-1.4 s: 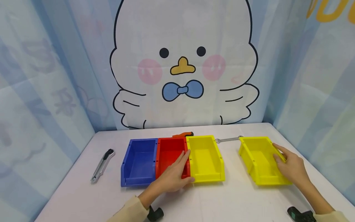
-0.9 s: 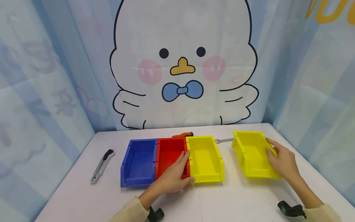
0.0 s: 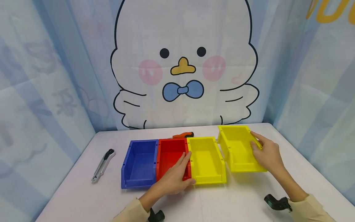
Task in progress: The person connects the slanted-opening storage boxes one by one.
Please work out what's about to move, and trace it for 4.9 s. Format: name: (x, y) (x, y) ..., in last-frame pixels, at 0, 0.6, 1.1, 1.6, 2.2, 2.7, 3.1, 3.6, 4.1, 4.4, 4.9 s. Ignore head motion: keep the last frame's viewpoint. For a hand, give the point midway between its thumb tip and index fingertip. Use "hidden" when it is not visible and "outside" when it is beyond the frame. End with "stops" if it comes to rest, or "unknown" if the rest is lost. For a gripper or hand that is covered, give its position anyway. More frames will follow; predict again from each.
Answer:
yellow storage box: (240, 149) (238, 150) (237, 151) (236, 152) (237, 152) (238, 152) (238, 153) (238, 153) (236, 157) stops
right hand: (251, 137) (250, 138) (249, 139) (248, 138) (233, 132) (221, 137) (221, 138) (220, 140) (219, 143) stops

